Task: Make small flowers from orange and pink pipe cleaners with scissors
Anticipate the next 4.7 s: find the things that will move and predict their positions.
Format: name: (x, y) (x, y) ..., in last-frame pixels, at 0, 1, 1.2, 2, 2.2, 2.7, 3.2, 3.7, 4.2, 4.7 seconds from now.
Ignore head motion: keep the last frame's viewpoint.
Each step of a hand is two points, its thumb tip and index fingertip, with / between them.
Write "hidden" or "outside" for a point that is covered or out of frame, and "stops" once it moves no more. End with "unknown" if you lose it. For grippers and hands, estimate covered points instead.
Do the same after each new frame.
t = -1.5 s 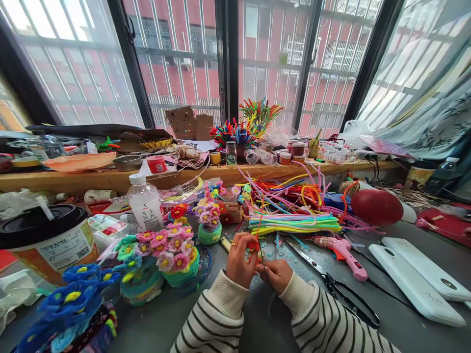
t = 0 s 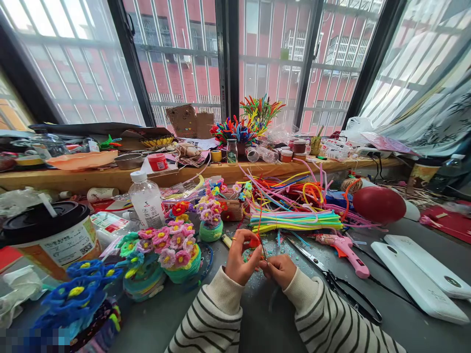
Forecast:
orange pipe cleaner flower: (255, 242) (249, 241) (247, 241) (246, 242) (246, 238) (251, 240) (250, 245) (251, 246) (255, 248) (258, 257)
left hand: (260, 247)/(258, 241) (246, 235)/(244, 235) (245, 236)/(245, 235) (244, 235)/(242, 236) (249, 237)/(245, 235) (257, 244)/(251, 238) (255, 244)/(252, 242) (256, 245)/(254, 243) (256, 241)/(252, 237) (259, 242)/(257, 245)
right hand: (260, 261)/(270, 282) (257, 263)/(271, 280) (259, 263)/(273, 282) (265, 280)/(269, 292) (263, 271)/(269, 284) (261, 260)/(271, 278) (261, 256)/(271, 277) (263, 256)/(270, 273) (265, 253)/(272, 272) (260, 259)/(273, 272)

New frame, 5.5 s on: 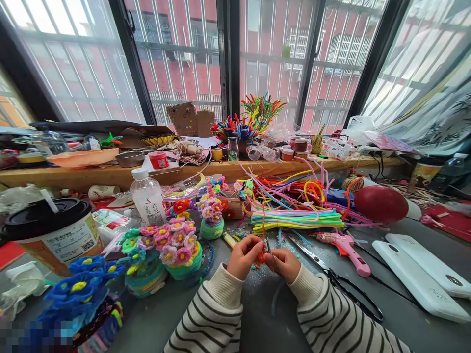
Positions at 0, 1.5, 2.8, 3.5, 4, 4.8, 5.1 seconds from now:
orange pipe cleaner flower: (261, 257) (262, 264) (258, 265) (258, 264) (260, 269) stops
small metal scissors: (268, 249) (268, 252) (265, 257) (264, 254) (266, 259) (268, 256) (266, 253)
right hand: (266, 255)/(274, 271) (268, 260)/(269, 276) (267, 261)/(268, 282) (264, 263)/(270, 280) (267, 259)/(266, 282) (272, 261)/(272, 279) (268, 261)/(268, 278)

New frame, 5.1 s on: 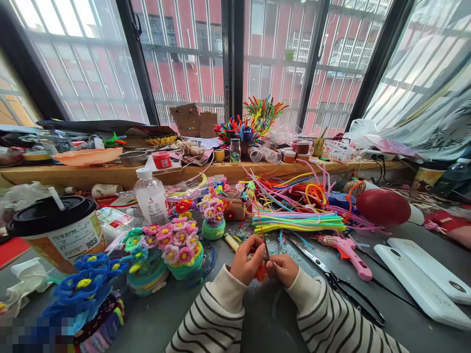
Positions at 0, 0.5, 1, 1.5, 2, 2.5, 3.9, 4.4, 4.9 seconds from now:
right hand: (269, 262)/(269, 279) (267, 264)/(267, 282) (270, 264)/(270, 286) (264, 266)/(261, 282) (273, 256)/(268, 281) (268, 266)/(263, 288) (268, 263)/(264, 273) (264, 269)/(262, 280) (262, 267)/(265, 279)

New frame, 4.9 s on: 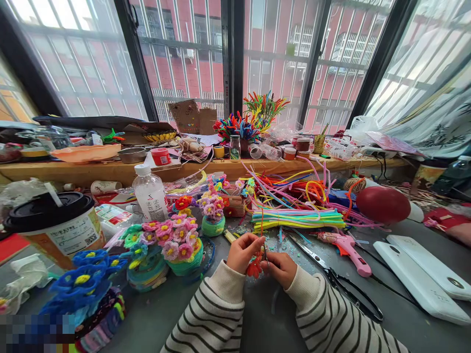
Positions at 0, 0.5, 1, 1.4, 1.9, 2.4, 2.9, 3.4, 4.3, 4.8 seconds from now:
orange pipe cleaner flower: (254, 269) (255, 269) (261, 269) (263, 270) (262, 270) stops
right hand: (262, 263)/(264, 275) (261, 260)/(266, 274) (263, 258)/(269, 274) (261, 262)/(267, 275) (260, 262)/(264, 273) (260, 261)/(267, 269) (270, 262)/(265, 269) (269, 268)/(264, 274) (269, 262)/(271, 273) (273, 257)/(271, 273)

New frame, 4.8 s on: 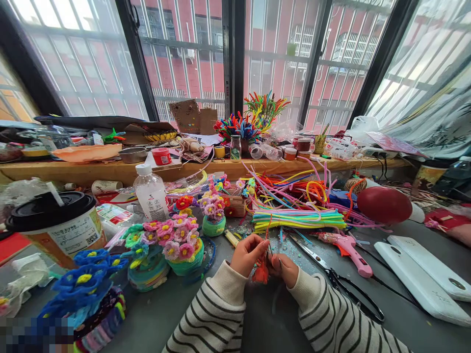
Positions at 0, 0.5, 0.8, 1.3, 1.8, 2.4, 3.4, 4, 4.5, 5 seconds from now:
orange pipe cleaner flower: (261, 273) (264, 273) (263, 274) (262, 276) (256, 272) (256, 267) (257, 253) (247, 196) (249, 197) (255, 218)
small metal scissors: (270, 254) (269, 253) (270, 251) (273, 243) (272, 243) (274, 244) (291, 240) (283, 244) (276, 247) (272, 251)
left hand: (270, 242)/(264, 249) (270, 242)/(265, 250) (271, 244)/(266, 250) (271, 246)/(268, 246) (268, 243)/(264, 231) (265, 242)/(267, 230) (261, 241)/(262, 239) (246, 208)/(247, 202) (242, 208)/(241, 207) (262, 227)/(259, 225)
right hand: (274, 257)/(272, 273) (272, 259)/(272, 273) (273, 259)/(272, 275) (277, 251)/(274, 270) (271, 248)/(277, 268) (269, 247)/(276, 266) (284, 234)/(282, 253) (272, 242)/(270, 263) (267, 251)/(270, 250) (268, 247)/(265, 233)

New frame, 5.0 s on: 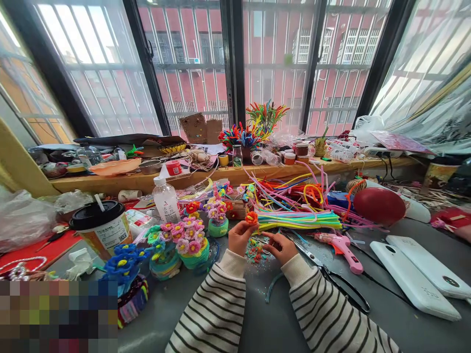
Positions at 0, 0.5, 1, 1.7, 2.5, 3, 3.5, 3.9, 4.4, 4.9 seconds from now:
bundle of pastel green, blue and yellow pipe cleaners: (297, 221) (297, 221) (297, 221) (297, 221) (297, 221) (295, 219) (294, 215) (299, 203) (304, 195) (298, 204)
left hand: (258, 227)/(256, 225) (261, 229)/(255, 216) (259, 228)/(260, 226) (261, 230)/(262, 232) (263, 233)/(265, 233) (263, 234)/(265, 233) (251, 224)/(254, 224) (247, 222)/(249, 223) (251, 223)/(255, 222) (262, 211)/(261, 211)
right hand: (264, 245)/(263, 233) (310, 216)/(306, 207) (291, 219)/(289, 217) (291, 201)/(289, 201) (326, 195)/(331, 189) (285, 223)/(278, 212) (289, 220)/(283, 208) (294, 209)/(290, 195) (297, 198)/(293, 187) (297, 209)/(288, 197)

